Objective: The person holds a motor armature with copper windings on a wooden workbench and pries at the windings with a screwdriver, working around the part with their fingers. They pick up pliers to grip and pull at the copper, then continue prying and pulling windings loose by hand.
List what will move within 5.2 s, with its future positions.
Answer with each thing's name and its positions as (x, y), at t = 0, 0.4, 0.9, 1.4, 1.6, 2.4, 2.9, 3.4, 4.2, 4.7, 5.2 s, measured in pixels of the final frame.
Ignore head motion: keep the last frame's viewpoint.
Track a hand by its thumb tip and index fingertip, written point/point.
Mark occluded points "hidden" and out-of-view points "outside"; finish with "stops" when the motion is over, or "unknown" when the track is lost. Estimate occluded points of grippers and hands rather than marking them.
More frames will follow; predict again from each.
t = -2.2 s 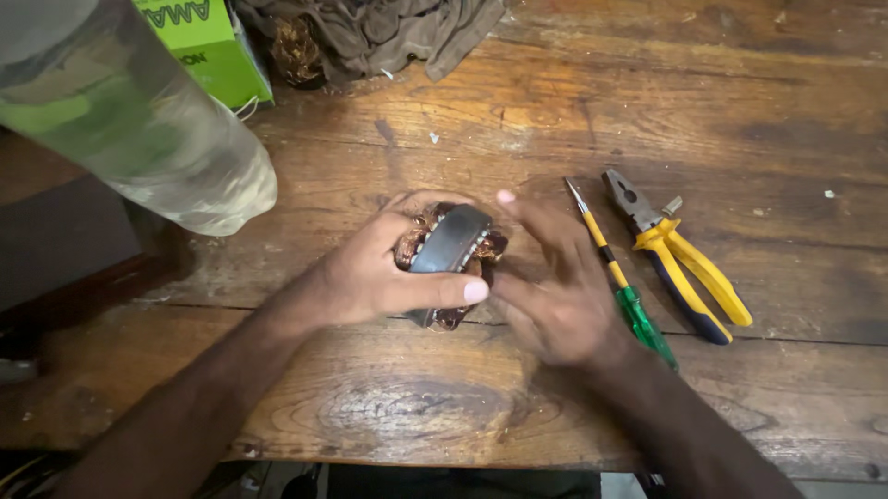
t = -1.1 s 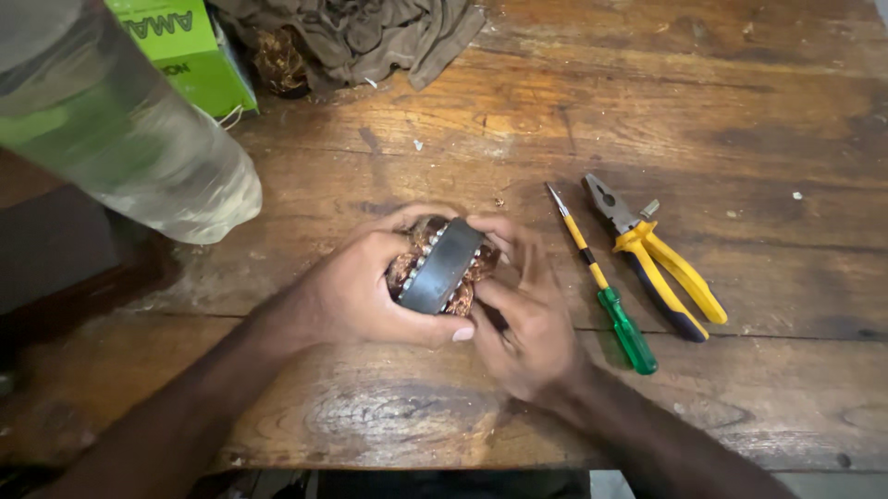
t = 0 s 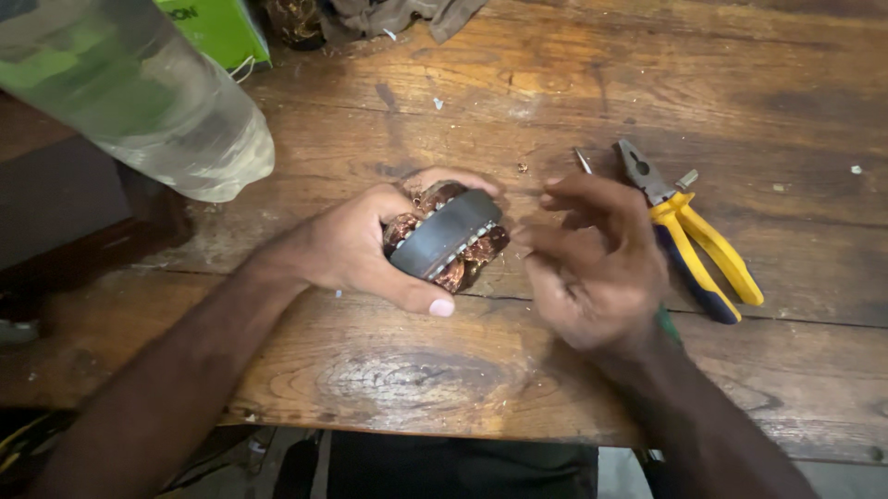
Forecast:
motor armature with copper windings: (445, 237) (454, 232) (455, 235) (454, 236) (456, 238) (460, 236) (450, 228) (439, 211) (457, 213) (467, 226) (462, 245)
left hand: (437, 322)/(462, 272) (459, 315)/(472, 237) (459, 318)/(475, 250) (453, 320)/(472, 263) (451, 326)/(473, 267) (458, 320)/(473, 270) (446, 301)/(489, 183) (438, 265)/(449, 198) (456, 291)/(467, 218) (465, 290)/(466, 218) (457, 257)/(462, 234)
right hand: (539, 246)/(527, 237) (525, 265)/(522, 264) (492, 288)/(500, 274) (494, 284)/(500, 270) (494, 289)/(499, 271) (488, 289)/(511, 282) (482, 280)/(478, 266) (539, 218)/(548, 182) (499, 234)/(509, 162) (517, 239)/(516, 178) (502, 270)/(519, 210)

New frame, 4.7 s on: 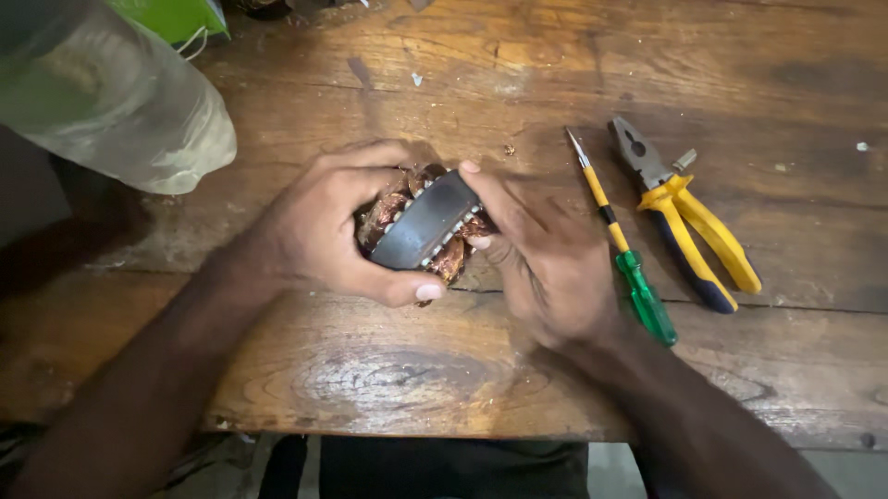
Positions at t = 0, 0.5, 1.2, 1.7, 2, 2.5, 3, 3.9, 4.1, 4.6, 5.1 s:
motor armature with copper windings: (425, 225) (418, 247) (400, 256) (404, 256) (405, 264) (408, 259) (407, 257) (408, 254) (409, 255) (407, 258) (411, 244)
green and yellow screwdriver: (617, 236) (617, 236) (616, 244) (618, 391) (564, 357) (562, 350) (559, 346) (503, 350) (521, 358) (574, 354) (594, 338)
left hand: (423, 296)/(427, 213) (411, 261)/(421, 233) (395, 270)/(396, 236) (404, 269)/(414, 248) (400, 277)/(422, 255) (405, 274)/(418, 252) (406, 272)/(427, 256) (403, 264)/(429, 259) (405, 262)/(427, 259) (406, 268)/(429, 261) (412, 231)/(435, 171)
right hand: (481, 238)/(475, 170) (464, 274)/(479, 206) (589, 285)/(617, 253) (634, 429)/(646, 397) (569, 411)/(578, 371) (563, 415)/(565, 364) (563, 399)/(566, 356) (502, 404)/(512, 364) (524, 412)/(531, 373) (564, 411)/(574, 381) (605, 423)/(589, 371)

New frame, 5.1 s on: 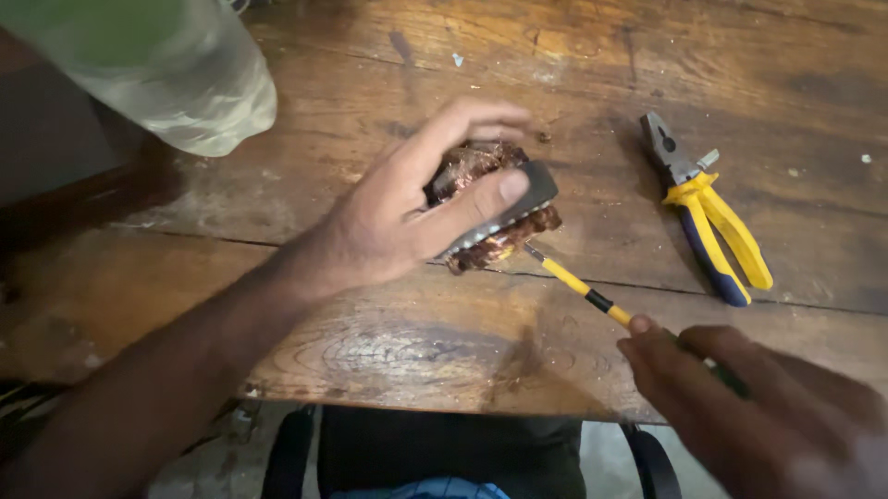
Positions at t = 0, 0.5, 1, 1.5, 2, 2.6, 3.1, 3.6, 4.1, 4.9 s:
motor armature with copper windings: (493, 208) (508, 202) (516, 219) (513, 211) (507, 224) (495, 213) (493, 206) (490, 204) (488, 211) (491, 216)
green and yellow screwdriver: (624, 319) (612, 328) (625, 314) (632, 310) (642, 328) (621, 314) (603, 316) (589, 334) (577, 335) (534, 364)
left hand: (506, 193)/(516, 139) (532, 193)/(548, 163) (529, 196)/(552, 178) (510, 172)/(544, 165) (495, 185)/(535, 171) (507, 193)/(535, 161) (498, 189)/(532, 152) (487, 174)/(525, 151) (481, 169)/(521, 155) (514, 217)/(525, 164)
right hand: (656, 392)/(643, 343) (667, 400)/(631, 344) (656, 373)/(650, 333) (666, 365)/(665, 331) (652, 360)/(662, 329) (643, 360)/(644, 312) (628, 330)/(611, 324) (598, 367)/(601, 324) (582, 369)/(593, 326) (547, 381)/(511, 350)

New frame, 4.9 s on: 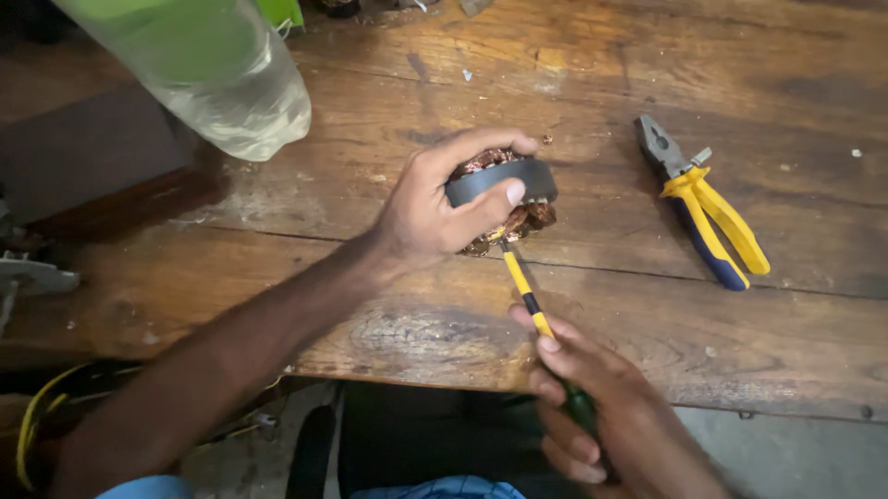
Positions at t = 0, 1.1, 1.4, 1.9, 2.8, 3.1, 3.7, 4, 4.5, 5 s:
motor armature with copper windings: (499, 194) (494, 197) (497, 198) (488, 190) (488, 197) (478, 189) (476, 196) (475, 190) (485, 177) (501, 169)
green and yellow screwdriver: (541, 324) (535, 313) (502, 317) (555, 300) (532, 295) (621, 335) (661, 230) stops
left hand: (519, 194)/(527, 149) (524, 195)/(519, 169) (521, 188)/(516, 169) (505, 193)/(521, 161) (510, 196)/(525, 163) (496, 181)/(515, 144) (476, 180)/(482, 189) (479, 177)/(486, 183) (480, 157)/(501, 157) (495, 175)/(484, 170)
right hand: (554, 344)/(522, 324) (542, 334)/(514, 310) (500, 334)/(477, 305) (571, 312)/(539, 280) (555, 309)/(517, 282) (630, 363)/(623, 323) (558, 309)/(568, 270) (466, 261)/(482, 211) (458, 269)/(480, 202) (509, 244)/(495, 188)

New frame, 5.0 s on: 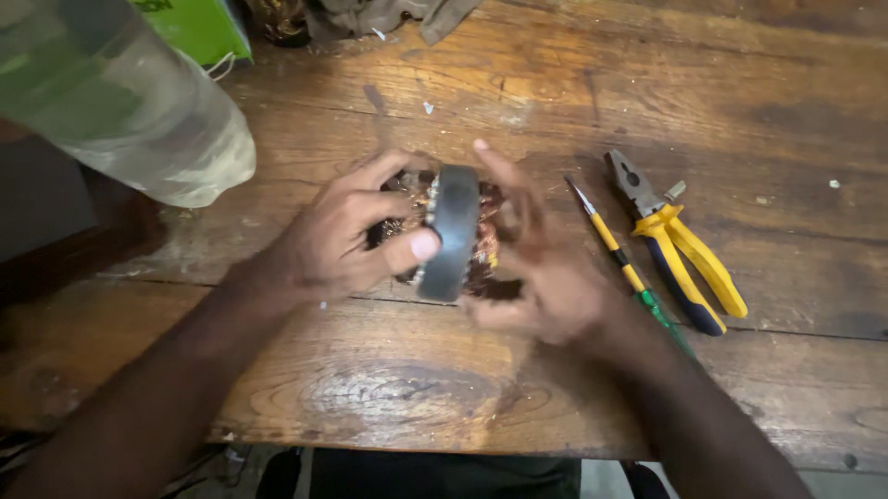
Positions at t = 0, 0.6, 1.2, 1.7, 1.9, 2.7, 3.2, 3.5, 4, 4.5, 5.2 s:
motor armature with copper windings: (447, 233) (449, 246) (453, 238) (463, 242) (462, 240) (467, 241) (465, 229) (478, 242) (479, 233) (478, 233) (479, 216)
left hand: (431, 250)/(431, 230) (420, 345)/(428, 259) (430, 323)/(429, 245) (436, 302)/(446, 217) (445, 309)/(456, 218) (445, 299)/(447, 226) (442, 296)/(431, 220) (453, 301)/(440, 235) (451, 305)/(438, 236) (453, 316)/(437, 248) (451, 295)/(451, 244)
right hand: (459, 312)/(441, 252) (461, 343)/(440, 240) (460, 338)/(451, 246) (450, 337)/(443, 268) (442, 333)/(442, 224) (459, 327)/(456, 275) (460, 310)/(450, 256) (469, 328)/(462, 260) (462, 308)/(463, 262) (464, 319)/(463, 275) (469, 289)/(467, 236)

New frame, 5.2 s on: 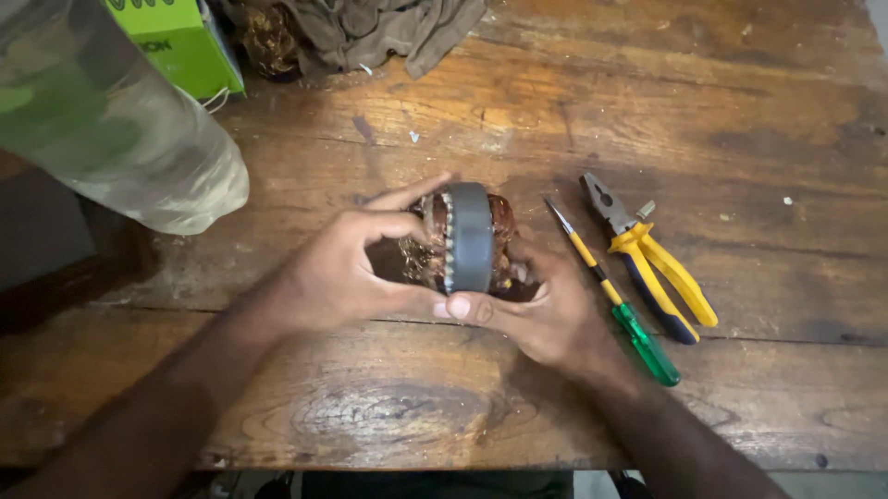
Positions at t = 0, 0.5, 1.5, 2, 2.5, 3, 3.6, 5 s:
motor armature with copper windings: (465, 240) (432, 234) (425, 229) (422, 232) (415, 235) (419, 243) stops
left hand: (441, 315)/(439, 267) (431, 294)/(425, 214) (411, 302)/(414, 223) (412, 305)/(419, 221) (412, 310)/(432, 238) (410, 316)/(436, 251) (412, 325)/(435, 261) (434, 330)/(441, 230)
right hand: (458, 309)/(455, 259) (489, 287)/(487, 260) (477, 279)/(476, 239) (474, 277)/(473, 237) (477, 275)/(469, 243) (488, 277)/(476, 256) (485, 274)/(480, 261) (474, 274)/(478, 254)

